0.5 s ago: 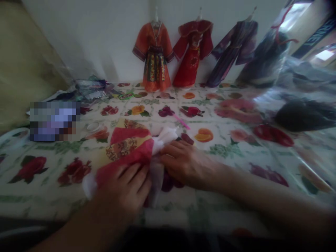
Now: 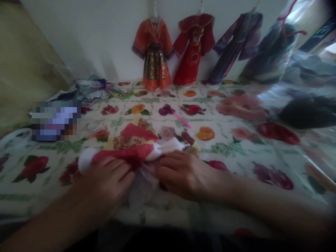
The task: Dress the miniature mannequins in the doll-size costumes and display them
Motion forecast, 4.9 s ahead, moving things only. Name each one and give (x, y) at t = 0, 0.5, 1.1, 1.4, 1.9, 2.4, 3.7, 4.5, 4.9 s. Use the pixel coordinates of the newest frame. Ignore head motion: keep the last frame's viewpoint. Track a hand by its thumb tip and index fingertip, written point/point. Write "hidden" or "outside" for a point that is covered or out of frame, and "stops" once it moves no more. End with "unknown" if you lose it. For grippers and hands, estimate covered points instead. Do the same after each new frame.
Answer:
pink and yellow doll skirt: (135, 153) (131, 158) (132, 157) (132, 155) (140, 149) (140, 147) (140, 146) (138, 147) (137, 149)
white miniature mannequin: (156, 150) (152, 152) (153, 155) (153, 155) (153, 155) (153, 155) (150, 156) (149, 158) (150, 159)
left hand: (132, 180)/(132, 181) (110, 164)/(112, 157) (103, 160)/(114, 157) (100, 154)/(111, 157) (119, 152)/(127, 149) (125, 158)/(134, 151) (122, 164)/(139, 158) (121, 165)/(139, 160) (118, 178)/(133, 165)
right hand: (161, 179)/(160, 181) (162, 162)/(157, 161) (152, 139)/(152, 143) (155, 137)/(156, 143) (161, 136)/(155, 138) (169, 144)/(159, 146) (167, 151)/(157, 148) (162, 156)/(155, 152) (163, 157)/(157, 152)

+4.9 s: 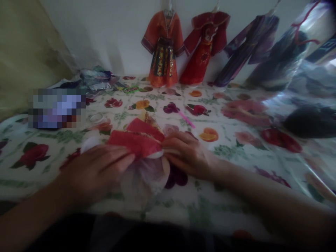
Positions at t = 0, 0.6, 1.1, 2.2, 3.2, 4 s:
white miniature mannequin: (154, 155) (94, 150) (95, 150) (94, 151) (92, 156) (97, 152)
left hand: (121, 171)/(137, 160) (165, 206)/(165, 195) (149, 189)/(153, 188) (140, 178)/(146, 179) (153, 171)/(157, 165) (150, 162)/(148, 165)
right hand: (168, 154)/(162, 148) (173, 164)/(163, 163) (171, 163)/(169, 164) (166, 161)/(165, 161) (169, 162)/(165, 160) (168, 155)/(167, 156)

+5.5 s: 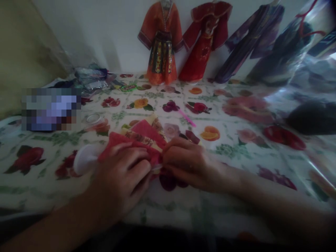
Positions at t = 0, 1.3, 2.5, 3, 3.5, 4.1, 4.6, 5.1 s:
pink and yellow doll skirt: (141, 141) (144, 144) (141, 145) (140, 147) (139, 149) (138, 147) stops
left hand: (148, 169)/(152, 169) (146, 171)/(148, 170) (146, 171)/(149, 172) (151, 180)/(156, 182) (147, 177)/(147, 183) (145, 175)/(142, 184) (143, 177)/(141, 184) (142, 177)/(140, 186)
right hand: (168, 165)/(166, 169) (169, 164)/(169, 167) (169, 168)/(169, 172) (169, 173)/(171, 177) (168, 171)/(167, 172) (162, 169)/(164, 169) (163, 171)/(166, 170) (160, 167)/(165, 168)

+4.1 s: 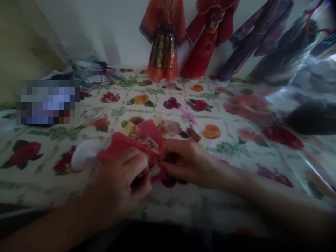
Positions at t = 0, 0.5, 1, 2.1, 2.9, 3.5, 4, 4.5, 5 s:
pink and yellow doll skirt: (139, 143) (137, 144) (137, 144) (138, 145) (139, 146) (142, 148) (143, 152) (141, 151) (138, 153)
left hand: (145, 172)/(142, 181) (144, 173)/(142, 181) (143, 174)/(140, 183) (147, 176)/(146, 184) (146, 176)/(144, 185) (150, 177)/(146, 187) (145, 175)/(136, 186) (145, 174)/(135, 184) (144, 184)/(139, 192)
right hand: (163, 166)/(165, 166) (164, 168)/(168, 167) (161, 164)/(166, 165) (164, 172)/(168, 172) (163, 161)/(167, 159) (165, 173)/(164, 174) (164, 173)/(165, 175) (164, 167)/(162, 169) (161, 168)/(161, 167)

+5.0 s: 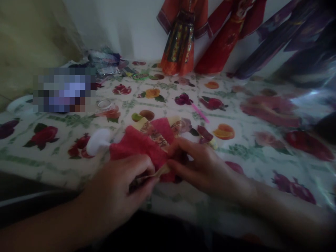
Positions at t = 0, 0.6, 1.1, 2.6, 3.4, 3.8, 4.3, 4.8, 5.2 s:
pink and yellow doll skirt: (148, 146) (147, 148) (147, 149) (140, 154) (141, 154) (140, 155) (141, 154) (143, 153) (149, 153)
left hand: (152, 176)/(147, 184) (148, 176)/(145, 182) (149, 181)/(145, 188) (142, 189)/(143, 193) (140, 187)/(142, 194) (139, 191)/(146, 196) (137, 185)/(138, 191) (138, 182)/(135, 185) (134, 176)/(130, 173)
right hand: (170, 163)/(170, 162) (171, 163)/(172, 162) (168, 162)/(172, 161) (167, 175)/(159, 172) (171, 173)/(160, 170) (172, 173)/(160, 171) (170, 175)/(156, 171) (168, 181)/(156, 175) (178, 153)/(174, 154)

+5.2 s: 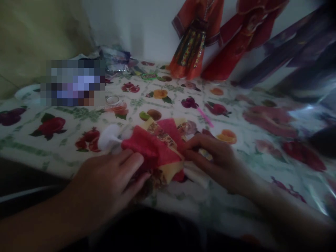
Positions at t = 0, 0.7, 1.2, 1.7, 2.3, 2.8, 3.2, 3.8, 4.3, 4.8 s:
pink and yellow doll skirt: (159, 151) (167, 153) (160, 151) (162, 149) (162, 146) (157, 150) (159, 147) (160, 142) (161, 141) (164, 144)
left hand: (143, 172)/(139, 169) (152, 154)/(152, 150) (147, 151)/(148, 147) (147, 148)/(149, 145) (152, 169)/(146, 167) (150, 191)/(155, 191) (143, 176)/(148, 172) (162, 199)/(168, 164) (164, 204)/(172, 169) (159, 214)/(167, 168)
right hand: (187, 152)/(183, 153) (185, 160)/(188, 161) (182, 160)/(186, 164) (188, 161)/(188, 164) (188, 161)/(190, 163) (186, 160)/(188, 162) (187, 159)/(189, 162) (187, 160)/(188, 163) (188, 160)/(189, 163) (186, 155)/(190, 157)

